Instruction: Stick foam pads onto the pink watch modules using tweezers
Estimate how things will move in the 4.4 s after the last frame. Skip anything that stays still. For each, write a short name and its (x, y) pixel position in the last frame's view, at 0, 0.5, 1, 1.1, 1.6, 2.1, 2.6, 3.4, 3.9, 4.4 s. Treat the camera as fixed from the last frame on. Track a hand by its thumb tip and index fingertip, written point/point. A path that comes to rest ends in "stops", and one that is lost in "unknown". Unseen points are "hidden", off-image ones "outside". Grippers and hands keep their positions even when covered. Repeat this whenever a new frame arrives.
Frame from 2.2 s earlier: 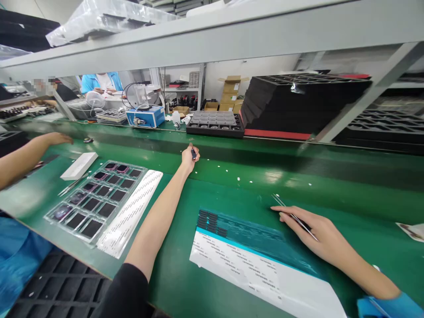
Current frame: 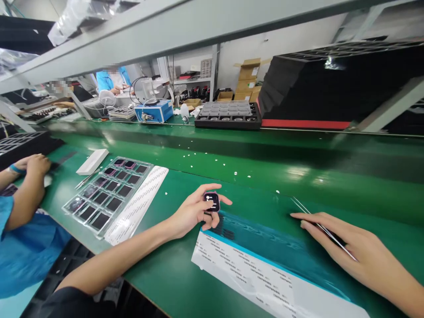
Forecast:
pink smartwatch module: (211, 201) (213, 204) (213, 206) (213, 206) (214, 207) (214, 207) (214, 209) (212, 207) (203, 204) (214, 211)
left hand: (218, 200)/(221, 189) (214, 195)/(225, 193) (213, 189)/(227, 194) (214, 191)/(227, 195) (217, 208)/(230, 195) (218, 207)/(229, 196) (219, 208)/(230, 198) (225, 216)/(226, 202) (216, 213)/(211, 200) (224, 216)/(229, 200)

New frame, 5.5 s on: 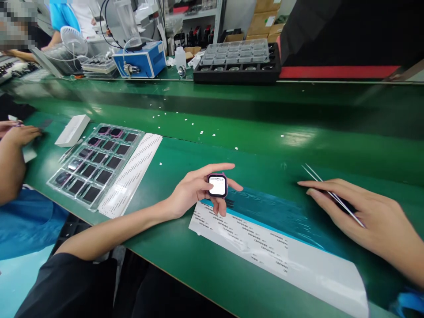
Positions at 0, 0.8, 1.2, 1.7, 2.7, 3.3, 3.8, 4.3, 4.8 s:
pink smartwatch module: (217, 185) (218, 183) (214, 180) (215, 180) (203, 181) (204, 182) (204, 181) (198, 173) (208, 175)
left hand: (218, 188)/(238, 168) (227, 183)/(234, 157) (222, 170)/(223, 153) (227, 182)/(231, 167) (216, 188)/(210, 171) (218, 192)/(211, 172) (217, 195)/(212, 173) (214, 182)/(208, 167) (214, 167)/(221, 161)

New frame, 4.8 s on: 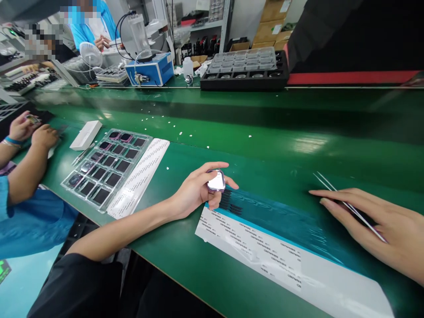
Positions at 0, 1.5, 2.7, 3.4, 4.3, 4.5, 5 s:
pink smartwatch module: (215, 180) (213, 176) (212, 185) (213, 178) (219, 184) (222, 182) (228, 192)
left hand: (221, 173)/(228, 167) (228, 185)/(221, 169) (220, 170)/(227, 176) (222, 171)/(221, 177) (223, 163)/(235, 180) (230, 186)/(237, 176) (231, 202)/(245, 183)

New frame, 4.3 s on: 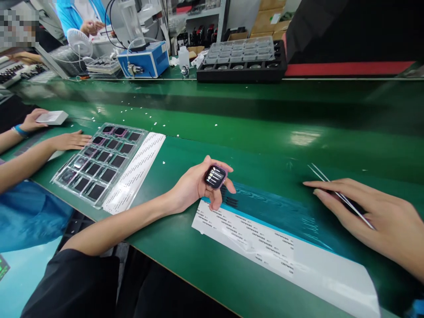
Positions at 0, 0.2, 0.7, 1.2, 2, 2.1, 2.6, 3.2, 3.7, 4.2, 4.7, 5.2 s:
pink smartwatch module: (215, 177) (218, 175) (224, 185) (225, 185) (225, 185) (225, 185) (222, 183) (220, 183) (216, 179) (217, 178) (209, 180) (209, 177)
left hand: (218, 156)/(230, 172) (226, 179)/(233, 168) (226, 194)/(241, 175) (225, 187)/(244, 173) (224, 198)/(244, 172) (226, 199)/(245, 173) (227, 180)/(242, 175) (227, 171)/(238, 173) (221, 162)/(229, 173) (226, 175)/(229, 173) (219, 156)/(219, 175) (209, 154)/(218, 170)

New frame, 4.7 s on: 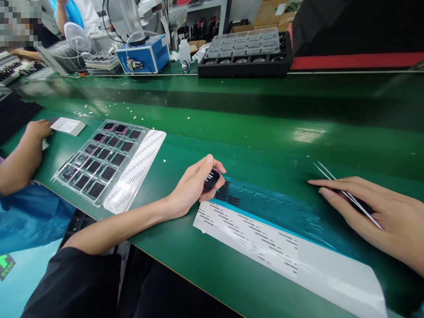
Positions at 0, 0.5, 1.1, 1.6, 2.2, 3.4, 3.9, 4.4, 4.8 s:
pink smartwatch module: (211, 178) (211, 175) (214, 181) (217, 184) (220, 184) (213, 173) (210, 171) (216, 170) (215, 173)
left hand: (222, 153)/(221, 173) (211, 152)/(221, 168) (223, 161)/(229, 175) (227, 167)/(238, 179) (228, 177)/(236, 172) (217, 163)/(223, 163) (215, 157)/(223, 156) (223, 169)/(231, 162) (217, 157)/(230, 161)

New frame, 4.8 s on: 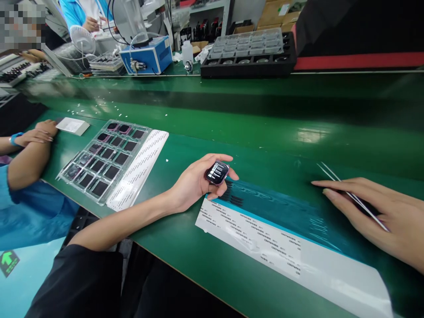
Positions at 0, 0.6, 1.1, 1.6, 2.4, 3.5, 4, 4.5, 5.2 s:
pink smartwatch module: (217, 172) (215, 173) (218, 172) (221, 173) (221, 175) (224, 176) (215, 176) (215, 176) (223, 178)
left hand: (219, 156)/(231, 161) (221, 158)/(229, 161) (222, 166)/(233, 158) (226, 172)/(234, 160) (226, 169)/(237, 161) (230, 178)/(240, 159) (233, 190)/(232, 162) (232, 192)/(224, 171) (233, 186)/(236, 167)

